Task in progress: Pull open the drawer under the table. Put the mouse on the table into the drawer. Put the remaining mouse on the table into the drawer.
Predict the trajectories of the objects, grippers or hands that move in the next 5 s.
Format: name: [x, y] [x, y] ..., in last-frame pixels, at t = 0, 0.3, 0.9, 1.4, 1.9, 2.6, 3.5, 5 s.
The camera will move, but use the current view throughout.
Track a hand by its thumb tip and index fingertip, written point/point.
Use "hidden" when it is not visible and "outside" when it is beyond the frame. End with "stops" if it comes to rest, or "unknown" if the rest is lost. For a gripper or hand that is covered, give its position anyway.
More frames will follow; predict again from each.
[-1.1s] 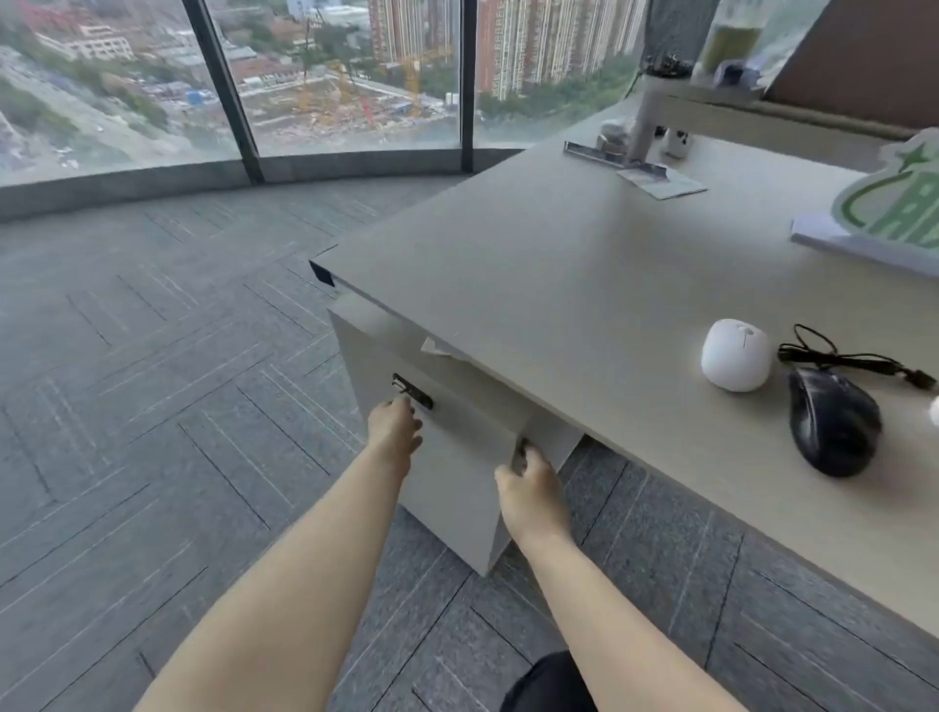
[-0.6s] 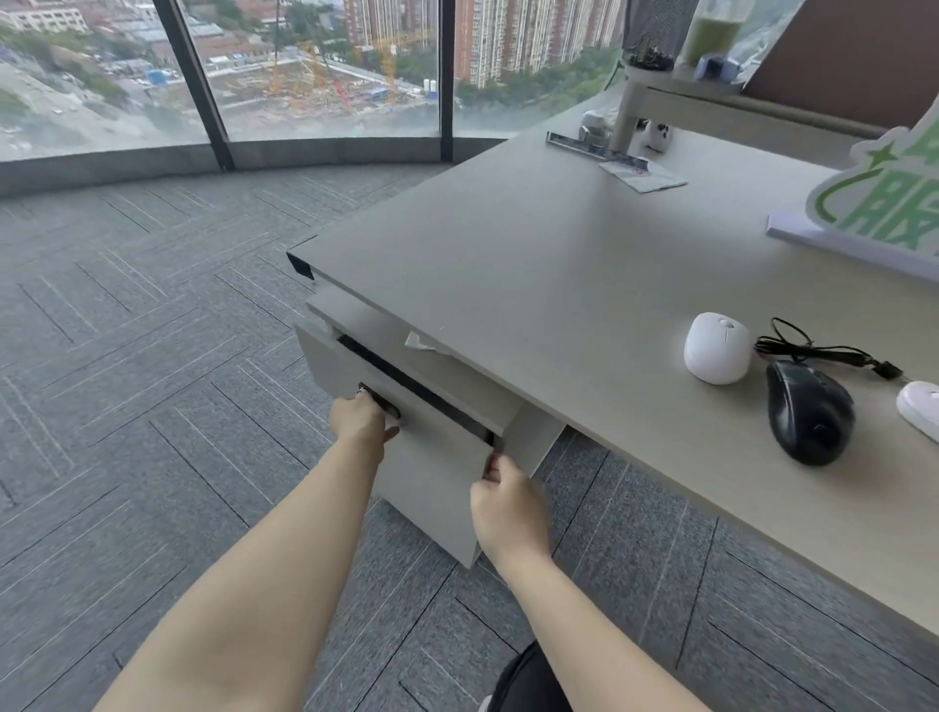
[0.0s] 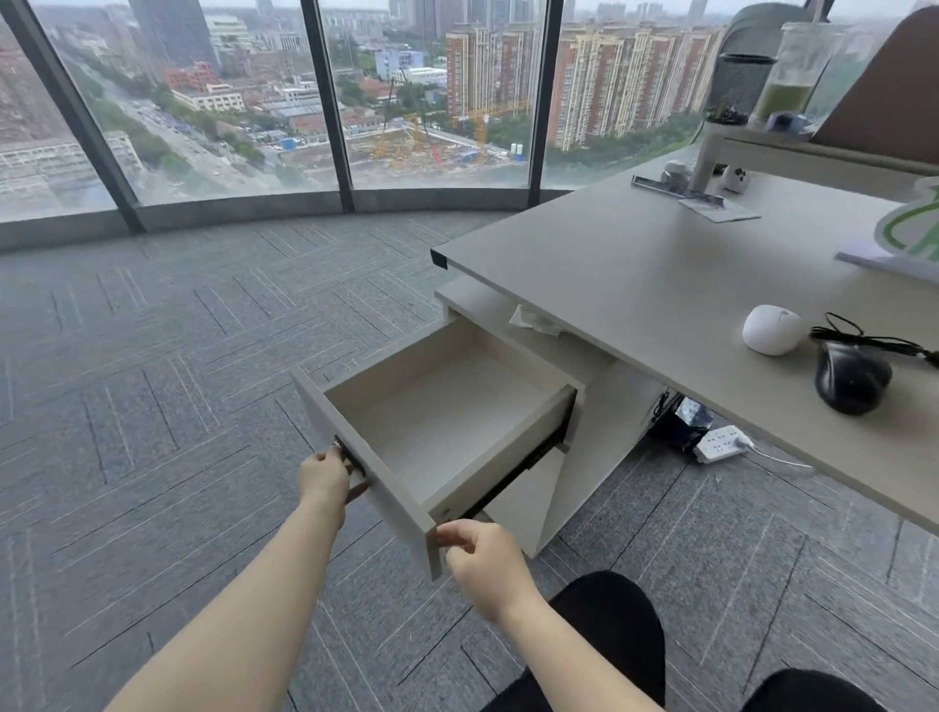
rounded white mouse: [772, 329] [772, 329] [772, 329] [770, 318] [493, 257] [414, 416] [416, 424] [416, 424]
black and grey wired mouse: [852, 377] [852, 377] [852, 377] [847, 355] [702, 219] [484, 397] [488, 415] [488, 415]
flat white mouse: outside outside outside outside outside outside outside [460, 315]
black wired mouse: hidden hidden outside outside outside outside outside [678, 296]
left hand: [338, 450]/[349, 455] [303, 475]/[314, 479] [689, 316]/[690, 302] [775, 331]/[768, 302] [516, 274]/[484, 239] [427, 422]/[405, 411] [808, 337]/[801, 323] [471, 329]/[457, 305]
right hand: [454, 555]/[428, 538] [422, 586]/[391, 571] [829, 358]/[858, 335] [839, 366]/[871, 333] [684, 239]/[717, 183] [490, 408]/[484, 383] [935, 352]/[922, 336] [647, 312]/[672, 261]

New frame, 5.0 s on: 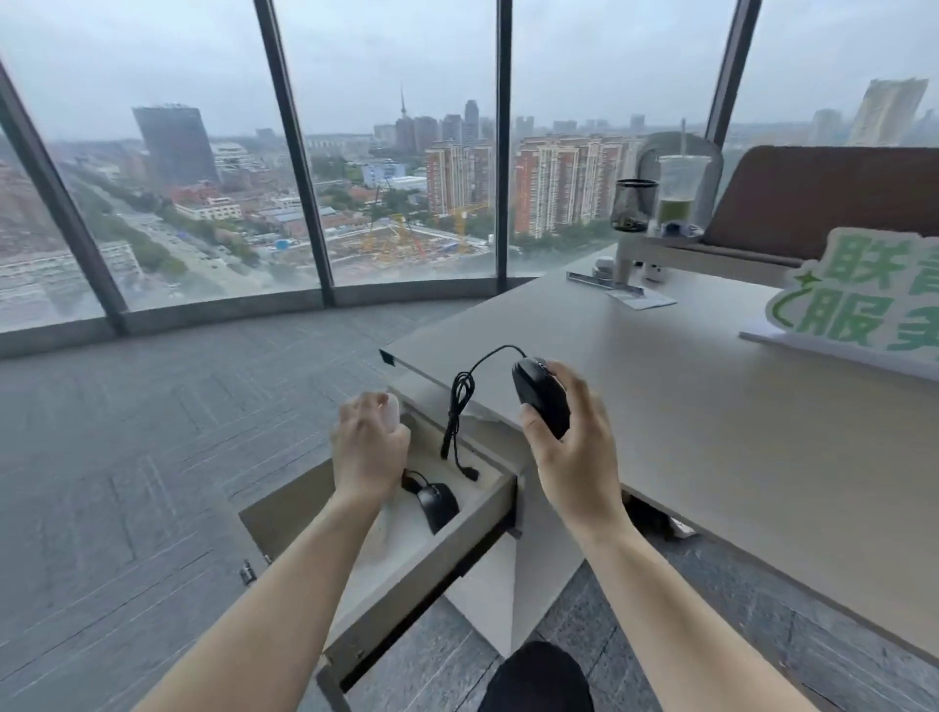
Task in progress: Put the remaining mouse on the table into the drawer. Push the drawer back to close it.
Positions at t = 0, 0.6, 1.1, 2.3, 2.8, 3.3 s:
beige desk drawer: [384, 540] [384, 540] [384, 540] [406, 496] [442, 466] [450, 455]
flat white mouse: [387, 414] [347, 499] [319, 560] [319, 560] hidden hidden
black wired mouse: [541, 396] [385, 527] [377, 546] [377, 546] hidden hidden
left hand: [394, 427]/[383, 406] [328, 550]/[328, 535] [313, 496]/[309, 473] [355, 512]/[368, 507] [432, 457]/[445, 459] [439, 442]/[457, 443]
right hand: [525, 409]/[541, 365] [377, 544]/[388, 514] [379, 518]/[382, 516] [419, 564]/[441, 561] [494, 504]/[535, 499] [510, 484]/[527, 487]

